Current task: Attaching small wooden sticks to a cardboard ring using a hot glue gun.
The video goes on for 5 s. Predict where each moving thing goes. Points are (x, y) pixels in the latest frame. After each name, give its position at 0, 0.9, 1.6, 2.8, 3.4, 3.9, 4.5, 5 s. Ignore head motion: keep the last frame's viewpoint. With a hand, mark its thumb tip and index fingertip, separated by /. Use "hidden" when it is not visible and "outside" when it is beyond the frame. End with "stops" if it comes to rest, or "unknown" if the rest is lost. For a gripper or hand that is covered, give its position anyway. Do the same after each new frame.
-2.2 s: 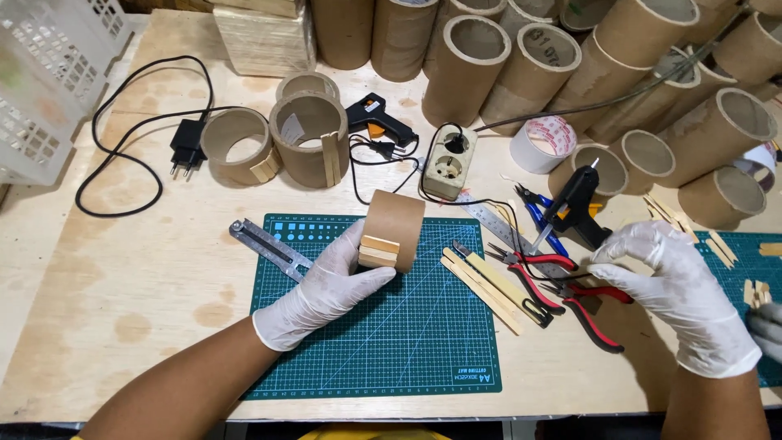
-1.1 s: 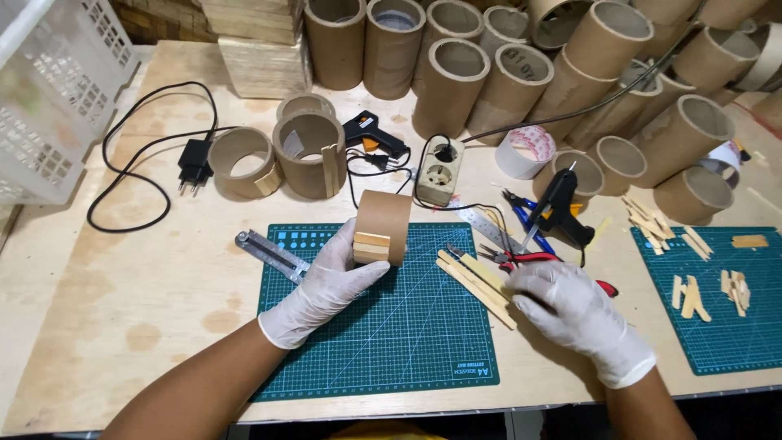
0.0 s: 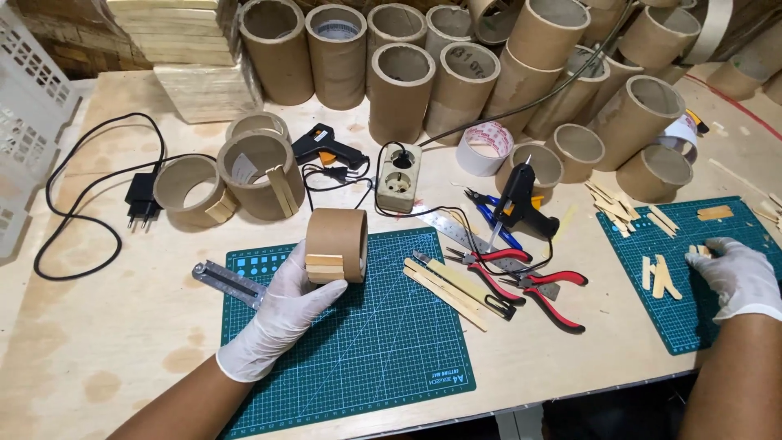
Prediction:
cardboard ring with sticks glued on: (336, 246) (338, 246) (322, 241) (313, 231) (327, 236) (324, 235) (325, 233) (320, 224)
bunch of short wooden sticks: (699, 254) (698, 262) (688, 244) (357, 300) (365, 298) stops
small wooden stick piece: hidden hidden hidden hidden hidden hidden (377, 289) (748, 267)
left hand: (345, 281)/(342, 232) (345, 282)/(343, 230) (342, 279)/(325, 221) (333, 268)/(316, 219) (343, 272)/(336, 222) (341, 266)/(332, 217) (338, 263)/(324, 210) (328, 249)/(323, 205)
right hand: (685, 252)/(712, 242) (685, 259)/(691, 258) (675, 240)/(675, 226) (374, 302)/(372, 293) (388, 284)/(369, 275) (375, 285)/(362, 280) (381, 296)/(382, 290) (732, 269)/(734, 273)

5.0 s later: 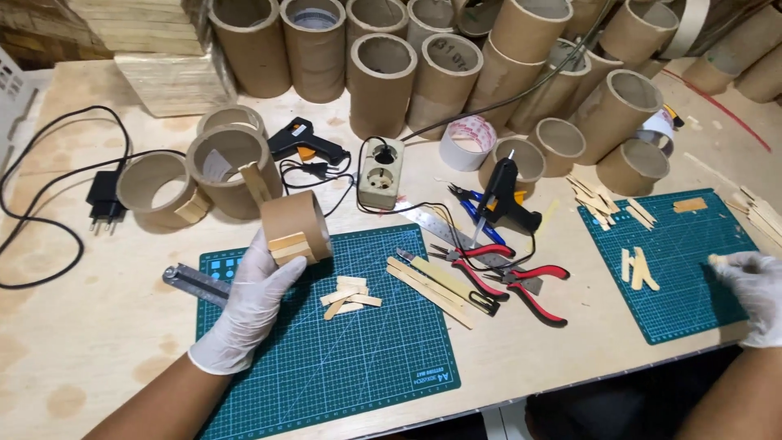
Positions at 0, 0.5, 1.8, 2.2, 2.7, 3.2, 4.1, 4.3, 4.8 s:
cardboard ring with sticks glued on: (296, 229) (286, 230) (302, 227) (286, 243) (278, 242) stops
large black hot glue gun: (506, 196) (506, 196) (507, 199) (504, 195) (543, 186) (442, 222) (423, 276) (417, 277) (433, 267)
short wooden stick: hidden hidden hidden hidden hidden (346, 279) (329, 281) (333, 276) (330, 275)
left hand: (304, 255)/(299, 209) (308, 260)/(288, 203) (310, 267)/(302, 214) (275, 295)/(311, 248) (342, 297)/(346, 292) (338, 277)/(344, 273) (314, 270)/(317, 278) (317, 269)/(321, 276) (318, 272)/(325, 277)
right hand: (702, 262)/(705, 267) (609, 224)/(607, 209) (513, 233)/(521, 189) (506, 227)/(523, 190) (537, 190)/(534, 179) (445, 262)/(433, 258) (411, 302)/(392, 291) (410, 310)/(393, 283) (433, 249)/(398, 260)

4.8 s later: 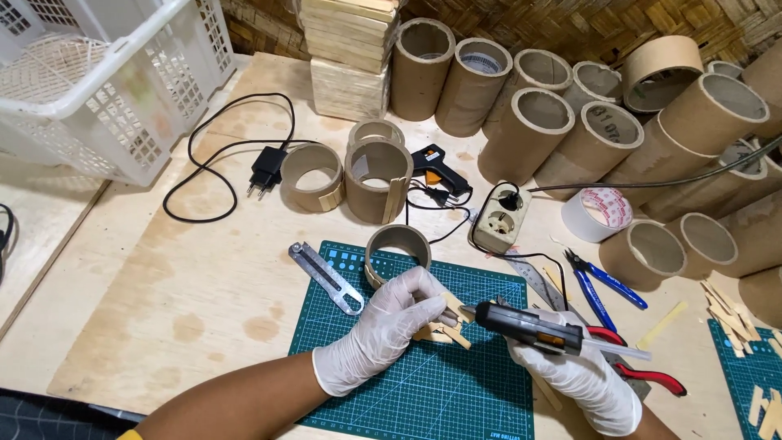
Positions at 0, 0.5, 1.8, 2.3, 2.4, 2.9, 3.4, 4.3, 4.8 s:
large black hot glue gun: (529, 328) (528, 330) (526, 332) (525, 333) (524, 333) (523, 332) (526, 338) (639, 282) (639, 282)
right hand: (533, 309)/(495, 308) (542, 312)/(513, 316) (494, 349)/(504, 336) (495, 350)/(502, 332) (495, 348)/(502, 338) (527, 325)/(523, 313) (520, 350)/(527, 322) (663, 304)/(665, 279) (476, 321)/(488, 314)

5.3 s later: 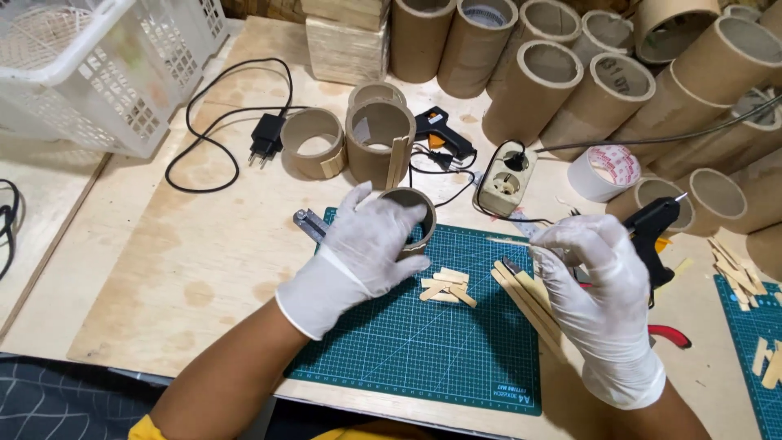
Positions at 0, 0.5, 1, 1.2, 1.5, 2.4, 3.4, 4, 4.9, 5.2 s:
cardboard ring with sticks glued on: (407, 220) (455, 231) (439, 224) (440, 226) (441, 229) (440, 232) (440, 231) (446, 231) (417, 200) (415, 201)
short wooden stick: (510, 241) (482, 244) (444, 232) (444, 231) (441, 232) (441, 232) (435, 235) (443, 238) (411, 202) (408, 207)
left hand: (427, 264)/(419, 215) (461, 259)/(468, 225) (454, 255)/(445, 215) (450, 259)/(443, 224) (453, 257)/(446, 217) (444, 264)/(447, 222) (437, 260)/(445, 221) (448, 260)/(446, 221) (421, 212)/(430, 181) (417, 207)/(418, 181)
right hand: (536, 247)/(544, 240) (504, 242)/(500, 249) (464, 228)/(463, 236) (465, 226)/(463, 229) (463, 228)/(460, 228) (458, 226)/(464, 221) (449, 230)/(450, 226) (465, 217)/(467, 201) (489, 233)/(487, 229) (467, 308)/(464, 291)

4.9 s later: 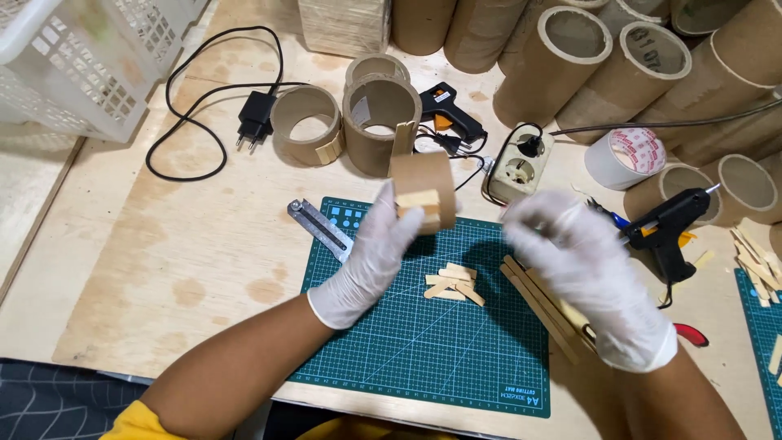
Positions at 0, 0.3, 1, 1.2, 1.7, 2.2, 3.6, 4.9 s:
cardboard ring with sticks glued on: (423, 192) (420, 191) (426, 199) (436, 204) (479, 247) (477, 244) (404, 207) (404, 207)
large black hot glue gun: (670, 229) (670, 229) (670, 229) (670, 229) (670, 229) (670, 229) (673, 228) (593, 314)
short wooden stick: (417, 198) (413, 202) (420, 203) (432, 216) (470, 268) (466, 263) hidden hidden
left hand: (429, 211)/(439, 173) (424, 203)/(424, 172) (404, 206)/(424, 170) (425, 231)/(441, 184) (466, 291)/(467, 224) (465, 288)/(457, 222) (443, 283)/(468, 266) (465, 289)/(463, 255)
right hand: (503, 232)/(501, 226) (475, 308)/(472, 289) (475, 297)/(471, 290) (492, 271)/(491, 249) (490, 267)/(521, 187) (480, 261)/(511, 190) (639, 266)/(705, 229) (562, 337)/(541, 313)

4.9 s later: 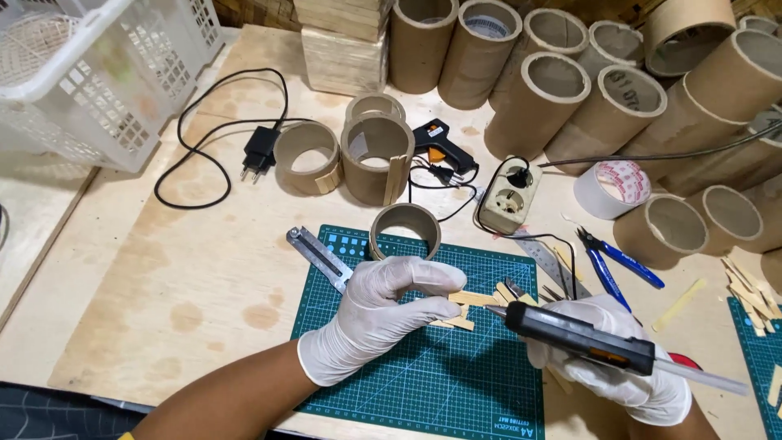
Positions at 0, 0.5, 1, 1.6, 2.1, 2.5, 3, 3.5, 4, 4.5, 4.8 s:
large black hot glue gun: (579, 339) (562, 329) (563, 329) (562, 328) (562, 328) (563, 329) (564, 330) (564, 331) (562, 332) (640, 277) (686, 240)
short wooden stick: (473, 298) (463, 296) (464, 297) (464, 296) (464, 297) (464, 297) (463, 298) (464, 297) (466, 295) (453, 264) (458, 271)
left hand: (459, 313)/(457, 281) (456, 308)/(454, 277) (457, 309)/(454, 280) (456, 308)/(454, 282) (455, 310)/(453, 280) (456, 310)/(454, 281) (455, 310)/(452, 281) (455, 310)/(452, 281) (456, 312)/(451, 283) (441, 279)/(438, 253) (443, 280)/(443, 254)
right hand: (555, 363)/(534, 339) (538, 365)/(525, 341) (531, 365)/(523, 354) (533, 362)/(521, 340) (537, 369)/(528, 344) (536, 355)/(528, 344) (532, 351)/(533, 352) (540, 350)/(528, 345) (536, 350)/(530, 346) (602, 307)/(610, 264) (678, 276)/(712, 236)

